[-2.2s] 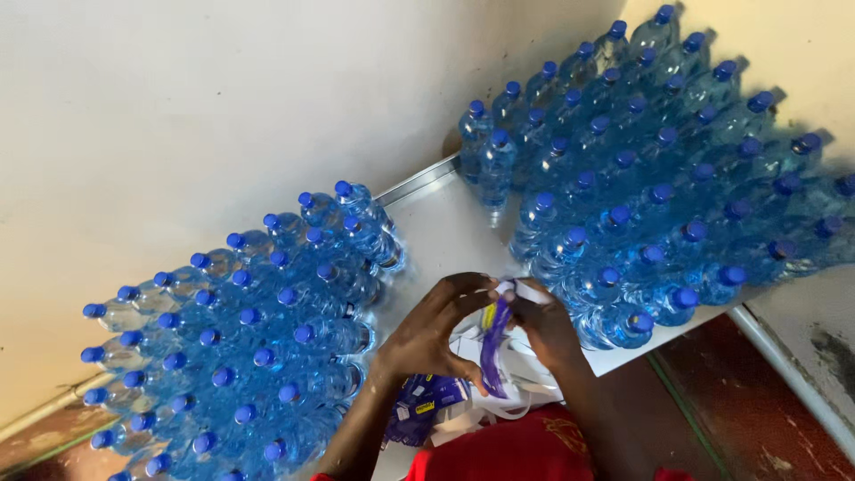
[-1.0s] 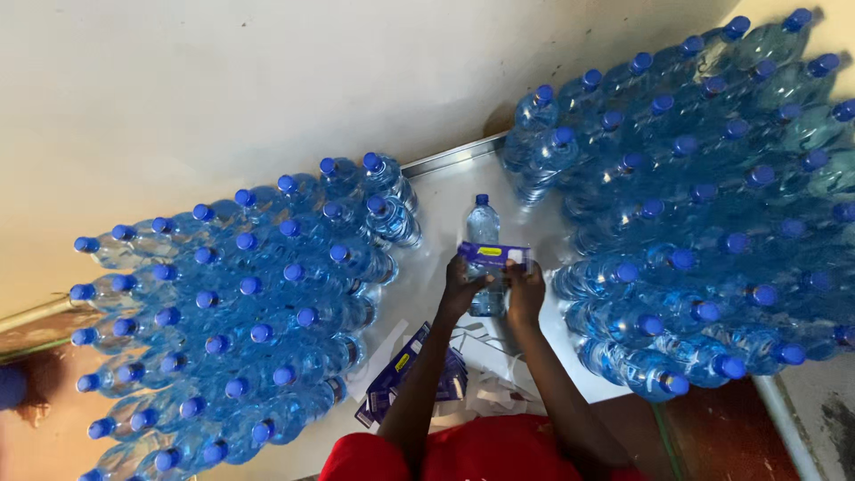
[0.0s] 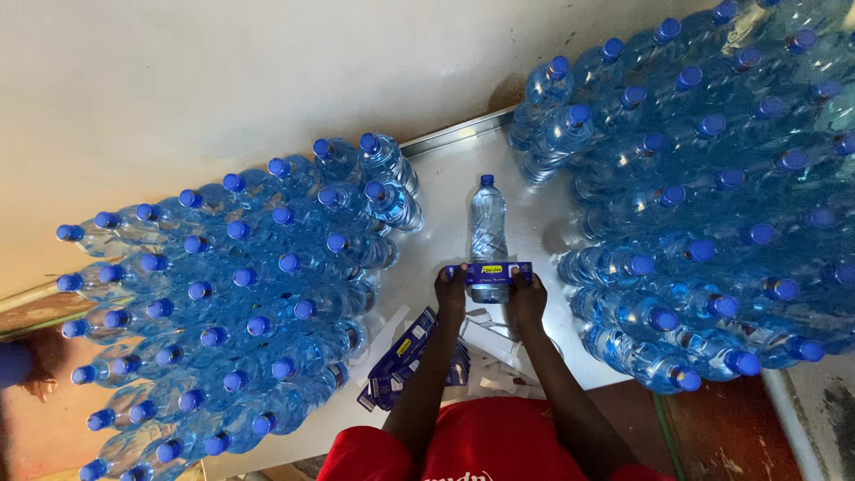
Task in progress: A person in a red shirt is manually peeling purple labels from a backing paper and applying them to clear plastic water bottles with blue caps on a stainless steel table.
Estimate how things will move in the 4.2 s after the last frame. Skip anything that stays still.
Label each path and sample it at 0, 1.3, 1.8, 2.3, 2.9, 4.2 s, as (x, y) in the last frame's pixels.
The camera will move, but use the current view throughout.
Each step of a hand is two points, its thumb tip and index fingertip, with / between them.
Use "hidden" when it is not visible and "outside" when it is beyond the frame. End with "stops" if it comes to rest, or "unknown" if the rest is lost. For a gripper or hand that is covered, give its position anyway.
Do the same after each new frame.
clear water bottle with blue cap: (488, 239) (483, 239) (515, 204) (396, 292) (375, 291) (375, 291)
purple bottle label: hidden hidden hidden hidden (424, 345) (459, 362)
left hand: (469, 255)/(461, 265) (461, 251)/(457, 252) (504, 298)/(465, 240) (336, 333)/(333, 290) (433, 346)/(423, 339) (462, 345)/(468, 351)
right hand: (515, 267)/(517, 267) (465, 226)/(478, 229) (487, 246)/(509, 192) (378, 329)/(390, 281) (406, 302)/(427, 260) (470, 351)/(466, 356)

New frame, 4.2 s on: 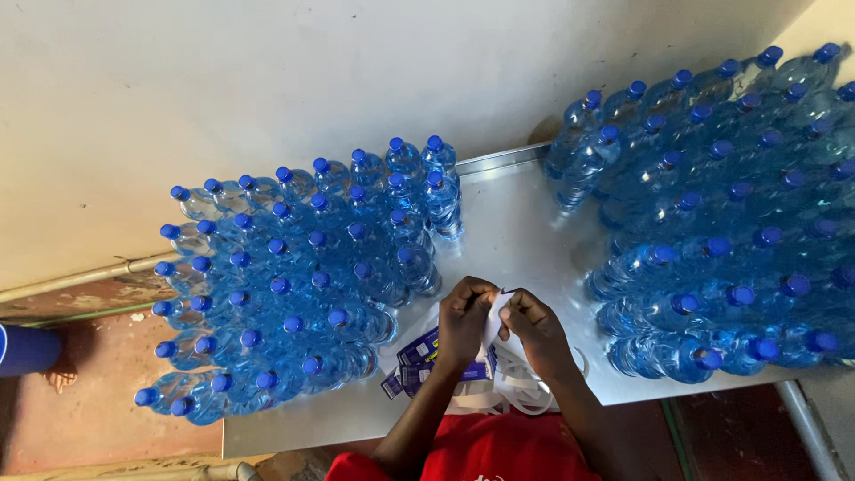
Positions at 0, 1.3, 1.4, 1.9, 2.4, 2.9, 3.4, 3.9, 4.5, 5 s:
clear water bottle with blue cap: (585, 168) (585, 168) (585, 168) (585, 168) (585, 168) (585, 168) (585, 168) (591, 164) (524, 270) (528, 268)
purple bottle label: (494, 321) (561, 335) (566, 328) (561, 318) (449, 229) (552, 243) (580, 280) (603, 318) (539, 243) (519, 301)
white backing paper strip: hidden hidden hidden (560, 320) (578, 348) hidden hidden hidden hidden hidden
left hand: (500, 299)/(505, 305) (546, 315)/(550, 307) (560, 317)/(559, 323) (546, 314)/(554, 314) (432, 243)/(439, 240) (529, 332)/(537, 316) (562, 306)/(571, 297) (611, 180)/(577, 150) (548, 277)/(517, 267) (501, 284)/(499, 291)
right hand: (504, 317)/(500, 323) (588, 327)/(588, 333) (583, 323)/(583, 329) (580, 317)/(564, 299) (593, 369)/(591, 371) (587, 302)/(578, 272) (608, 308)/(614, 303) (584, 311)/(583, 313) (555, 253)/(557, 257) (547, 301)/(545, 308)

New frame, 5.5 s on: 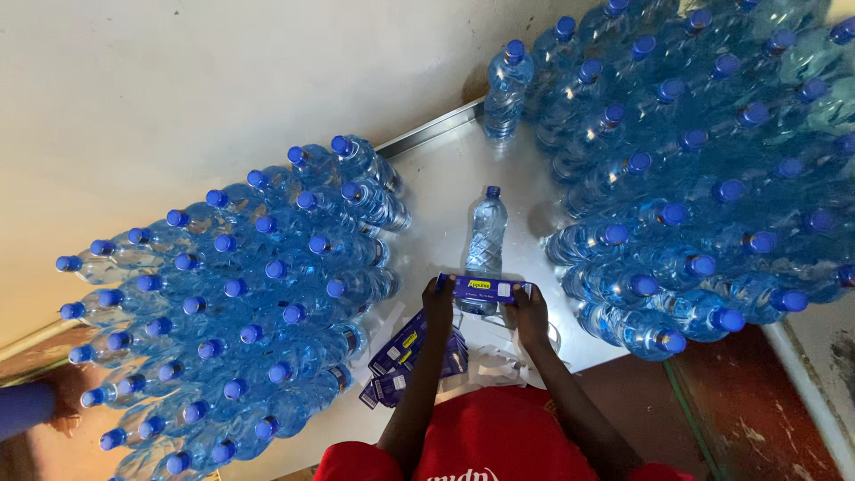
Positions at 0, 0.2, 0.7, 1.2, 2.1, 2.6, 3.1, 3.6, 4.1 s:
clear water bottle with blue cap: (485, 249) (485, 249) (485, 249) (479, 252) (484, 253) (444, 266) (370, 253) (381, 254) (381, 254)
purple bottle label: hidden hidden hidden hidden (471, 293) (447, 310) hidden hidden hidden
purple bottle label: (484, 287) (485, 286) (481, 285) (479, 282) (471, 293) (447, 310) hidden hidden hidden
purple bottle label: hidden hidden hidden hidden hidden hidden hidden (432, 320) (416, 334)
left hand: (458, 273)/(458, 283) (458, 268)/(459, 280) (459, 265)/(463, 276) (467, 288)/(462, 275) (443, 267)/(441, 264) (396, 278)/(410, 260) (429, 330)/(416, 323) (425, 326)/(415, 332) (412, 323)/(411, 343)
right hand: (515, 278)/(514, 285) (515, 276)/(514, 282) (502, 275)/(502, 280) (490, 286)/(492, 277) (472, 248)/(477, 228) (426, 290)/(441, 243) (355, 270)/(367, 217) (445, 281)/(460, 251) (428, 316)/(423, 310)

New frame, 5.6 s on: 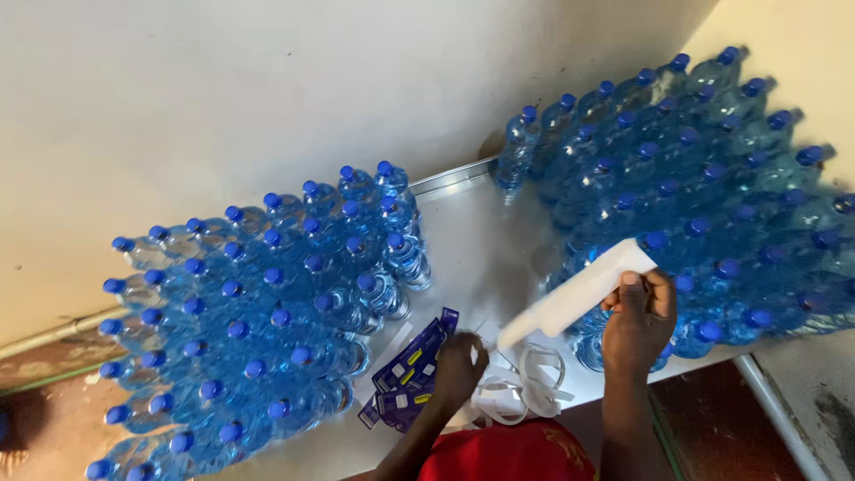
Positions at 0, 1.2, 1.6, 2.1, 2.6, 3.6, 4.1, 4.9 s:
clear water bottle with blue cap: (574, 265) (574, 265) (574, 265) (574, 265) (590, 270) (475, 264) stops
purple bottle label: (574, 294) (477, 287) (494, 271) (541, 312) (597, 343) (480, 286) (486, 297) (482, 298)
white backing paper strip: (574, 294) (531, 323) hidden hidden hidden hidden hidden hidden
left hand: (486, 351)/(485, 356) (435, 270)/(447, 276) (472, 301)/(484, 295) (507, 389)/(514, 383) (602, 298)/(583, 248) (451, 270)/(452, 278) (457, 280)/(457, 290) (465, 279)/(467, 291)
right hand: (623, 284)/(624, 278) (562, 334)/(553, 334) (560, 361)/(572, 341) (560, 308)/(560, 292) (601, 348)/(609, 345) (507, 274)/(506, 286) (515, 284)/(514, 292) (505, 281)/(499, 291)

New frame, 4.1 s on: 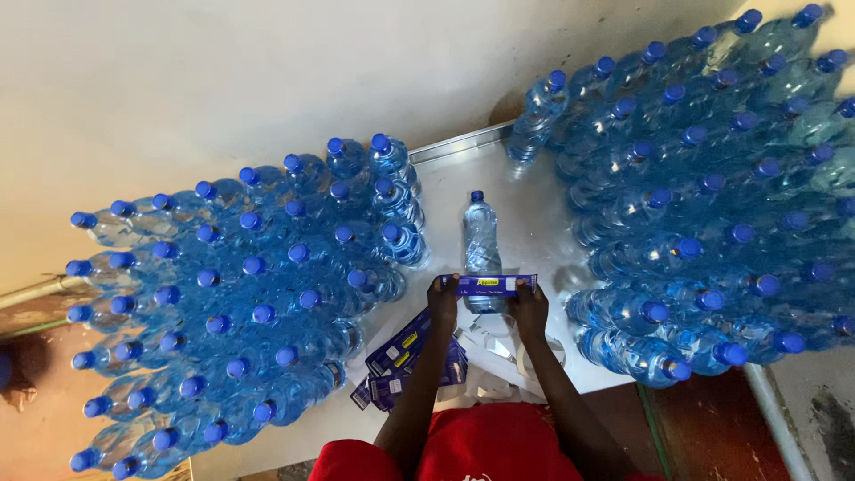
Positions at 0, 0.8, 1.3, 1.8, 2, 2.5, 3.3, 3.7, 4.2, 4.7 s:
clear water bottle with blue cap: (481, 251) (481, 251) (475, 256) (482, 261) (484, 258) (506, 257) (413, 278) stops
purple bottle label: hidden hidden hidden hidden hidden hidden hidden (432, 328) (457, 322) (504, 329)
left hand: (458, 266)/(458, 276) (466, 265)/(467, 277) (479, 295)/(476, 292) (444, 263)/(449, 282) (459, 263)/(458, 281) (464, 275)/(463, 258) (447, 328)/(432, 318) (432, 323)/(426, 329) (450, 314)/(454, 321) (504, 313)/(510, 317)
right hand: (521, 272)/(518, 279) (510, 268)/(502, 277) (495, 280)/(499, 269) (477, 237)/(474, 257) (460, 244)/(475, 246) (491, 258)/(506, 234) (394, 299)/(408, 250) (420, 305)/(439, 253) (467, 316)/(465, 316) (509, 325)/(506, 330)

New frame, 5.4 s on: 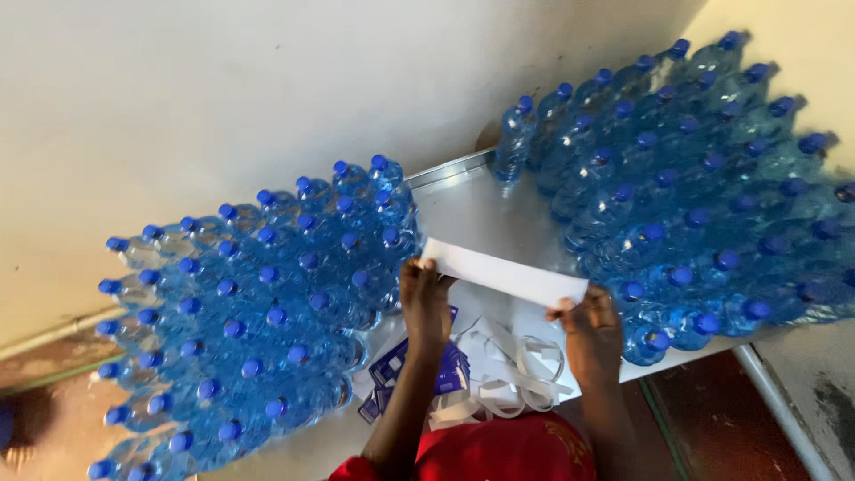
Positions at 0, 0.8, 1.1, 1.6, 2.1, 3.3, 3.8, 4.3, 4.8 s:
purple bottle label: (505, 275) (535, 330) (531, 314) (587, 305) (548, 304) (422, 221) (520, 305) (578, 284) (520, 242)
left hand: (426, 270)/(422, 266) (538, 303)/(541, 306) (533, 296)/(521, 292) (510, 346)/(503, 334) (542, 304)/(544, 309) (393, 219)/(401, 218) (525, 374)/(539, 309) (506, 360)/(506, 299) (487, 212)/(488, 224)
right hand: (565, 311)/(571, 303) (552, 314)/(547, 315) (552, 307)/(549, 309) (626, 300)/(623, 296) (549, 316)/(548, 290) (555, 375)/(552, 380) (545, 306)/(532, 279) (584, 283)/(594, 274) (549, 282)/(554, 274)

